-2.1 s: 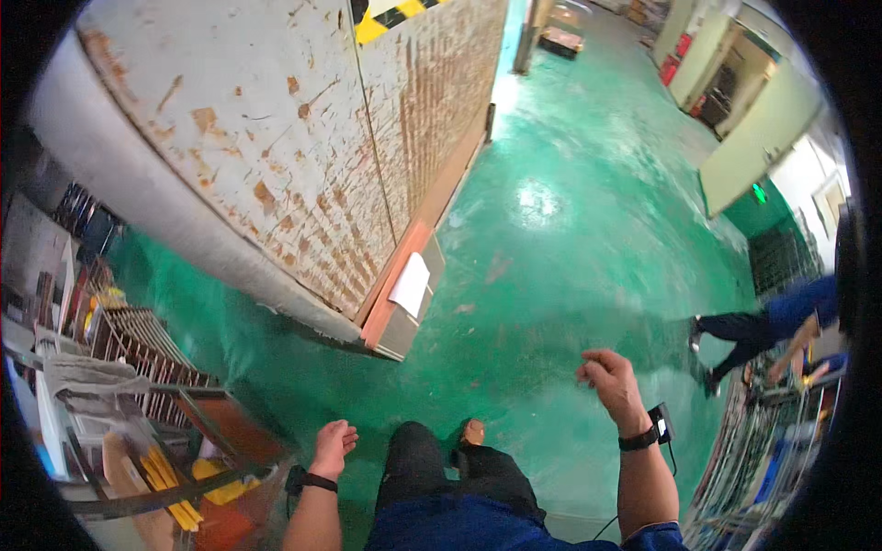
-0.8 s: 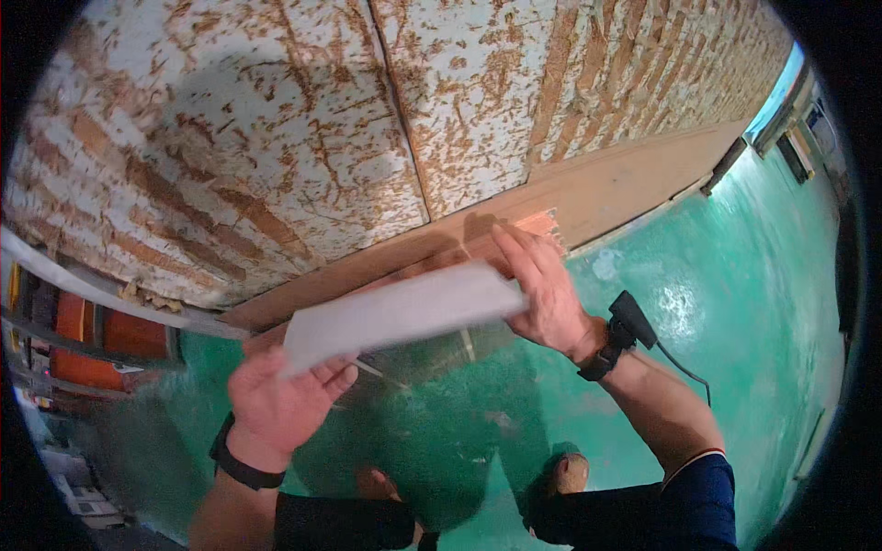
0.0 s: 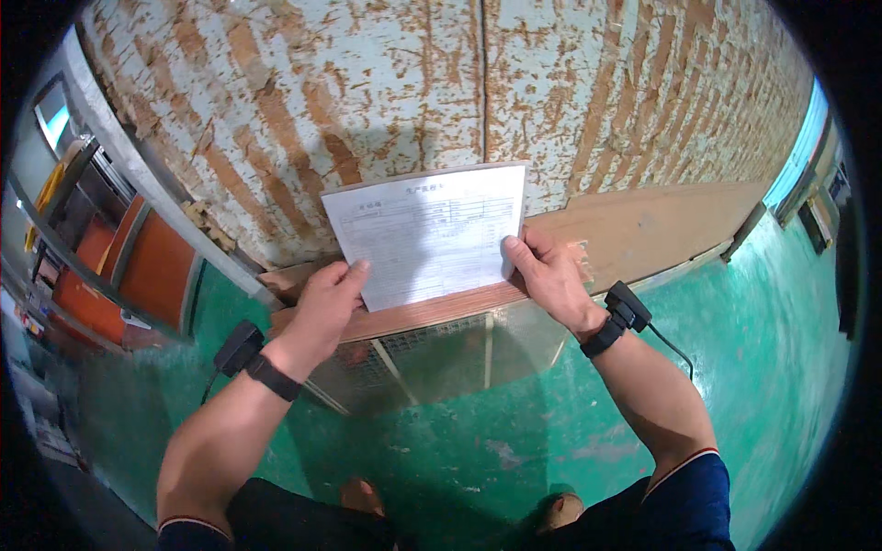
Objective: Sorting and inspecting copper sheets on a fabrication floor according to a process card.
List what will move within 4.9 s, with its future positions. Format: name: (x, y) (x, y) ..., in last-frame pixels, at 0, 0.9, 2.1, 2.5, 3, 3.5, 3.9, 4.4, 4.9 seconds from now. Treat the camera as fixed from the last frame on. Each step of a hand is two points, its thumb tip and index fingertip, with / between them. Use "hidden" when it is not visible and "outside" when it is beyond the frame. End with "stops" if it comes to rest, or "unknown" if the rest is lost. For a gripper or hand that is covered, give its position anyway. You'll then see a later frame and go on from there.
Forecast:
left hand: (360, 262)/(375, 268) (365, 264)/(378, 273) (371, 248)/(366, 285) (367, 250)/(368, 280) (373, 264)/(380, 271) (373, 266)/(376, 271) (380, 278)/(382, 271) (380, 283)/(380, 271) (382, 286)/(381, 271)
right hand: (508, 240)/(502, 257) (500, 231)/(496, 249) (503, 226)/(497, 248) (503, 228)/(496, 246) (497, 233)/(490, 242) (498, 234)/(492, 240) (499, 234)/(491, 240) (498, 235)/(492, 243) (501, 237)/(494, 247)

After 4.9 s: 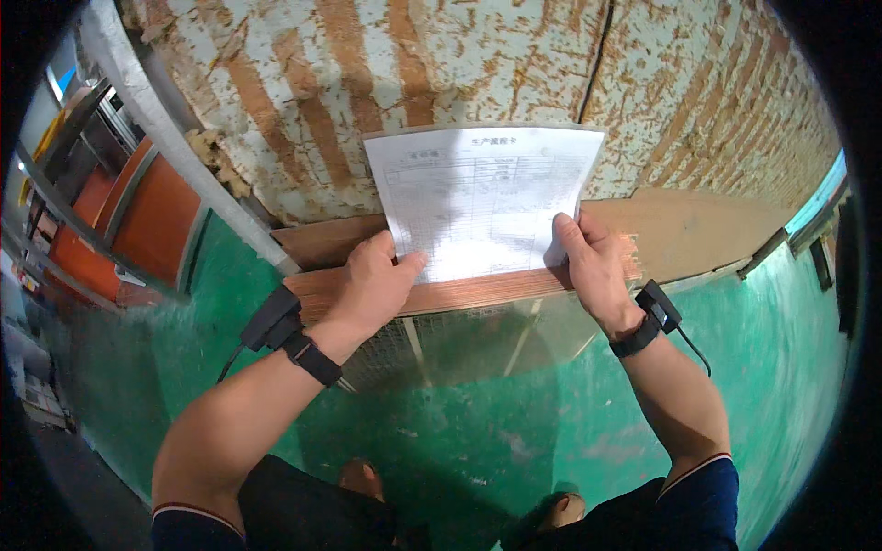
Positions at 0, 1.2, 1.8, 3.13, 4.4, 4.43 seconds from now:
white process card in plastic sleeve: (482, 202) (625, 189) (639, 210) (620, 326) (646, 336) (647, 337)
left hand: (417, 256)/(417, 239) (532, 213)/(540, 202) (548, 228)/(558, 215) (270, 313)/(287, 300) (281, 301)/(292, 285) (280, 300)/(292, 285)
right hand: (561, 217)/(547, 227) (733, 217)/(709, 234) (736, 238)/(713, 248) (656, 269)/(657, 273) (647, 252)/(635, 258) (647, 251)/(636, 257)

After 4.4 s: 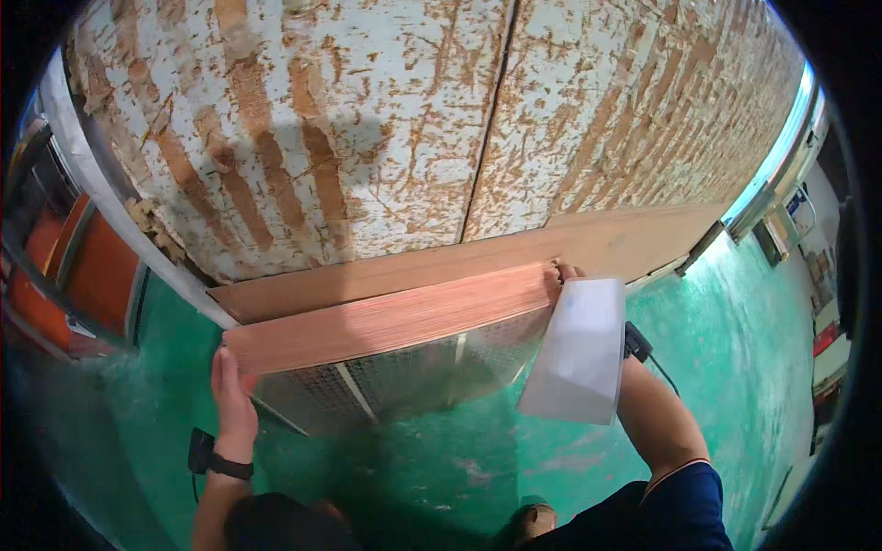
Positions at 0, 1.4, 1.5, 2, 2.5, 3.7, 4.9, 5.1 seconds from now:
white process card in plastic sleeve: (580, 351) (583, 370) (589, 371) (595, 387) (581, 389) (580, 381) (563, 416) (558, 407)
stack of copper sheets: (400, 340) (393, 348) (393, 345) (399, 359) (407, 355) (388, 341) (408, 351) (401, 349)
left hand: (222, 353)/(232, 338) (228, 366)/(236, 350) (229, 365)/(236, 347) (233, 386)/(230, 351) (229, 393)/(231, 366) (221, 366)/(224, 351) (219, 400)/(224, 398) (222, 384)/(228, 385)
right hand: (570, 272)/(560, 279) (556, 273)/(557, 270) (559, 277)/(559, 274) (569, 297)/(565, 286) (563, 293)/(562, 274) (545, 280)/(548, 273) (557, 306)/(553, 322) (560, 300)/(556, 318)

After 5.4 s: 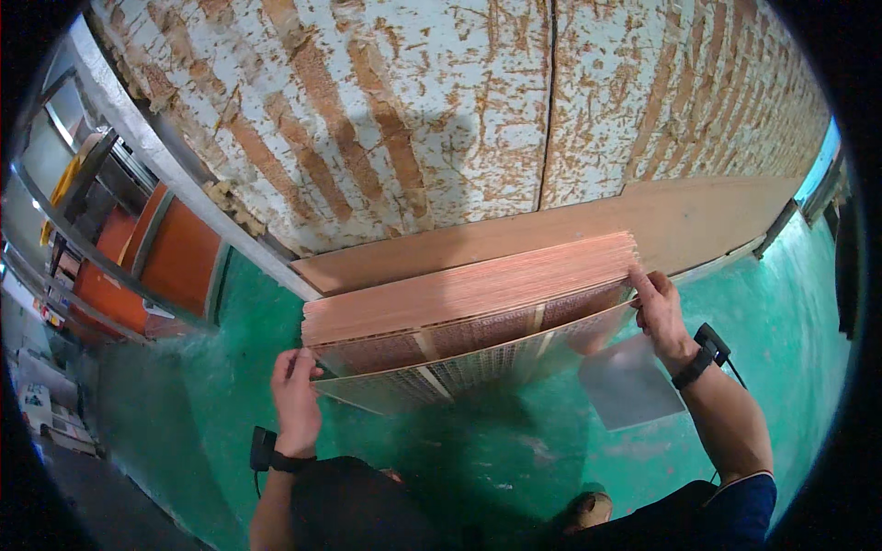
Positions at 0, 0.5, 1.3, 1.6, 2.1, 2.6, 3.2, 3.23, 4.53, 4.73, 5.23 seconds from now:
white process card in plastic sleeve: (628, 384) (638, 382) (629, 387) (627, 389) (630, 386) (632, 389) (629, 383) (628, 383) (639, 360) stops
stack of copper sheets: (474, 322) (472, 322) (477, 324) (482, 318) (487, 320) (491, 318) (473, 323) (472, 323) (488, 318) stops
right hand: (635, 266)/(633, 288) (649, 285)/(644, 300) (644, 278)/(637, 277) (640, 280)/(638, 286) (642, 288)/(638, 296) (646, 292)/(643, 299) (647, 281)/(636, 273) stops

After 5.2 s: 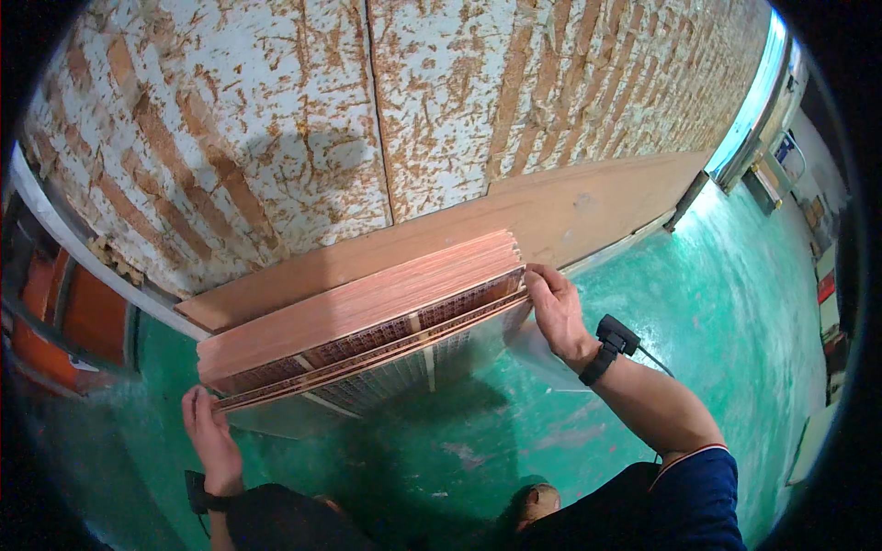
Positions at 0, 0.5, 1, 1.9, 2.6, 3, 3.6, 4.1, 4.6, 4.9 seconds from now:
white process card in plastic sleeve: (539, 358) (542, 351) (534, 341) (539, 346) (540, 349) (541, 348) (541, 348) (540, 348) (547, 350) (548, 351)

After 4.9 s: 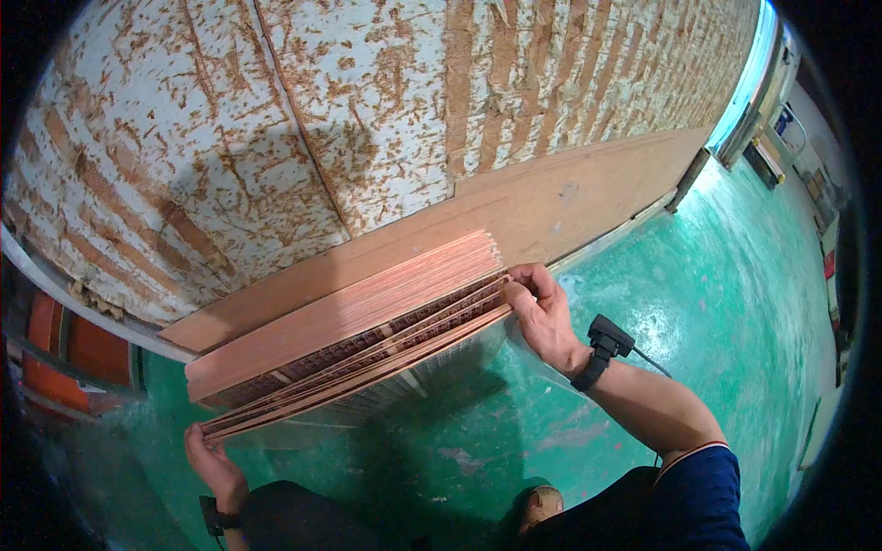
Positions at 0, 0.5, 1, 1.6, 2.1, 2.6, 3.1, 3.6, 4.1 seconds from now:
left hand: (190, 429)/(198, 426) (189, 432)/(200, 428) (189, 422)/(197, 414) stops

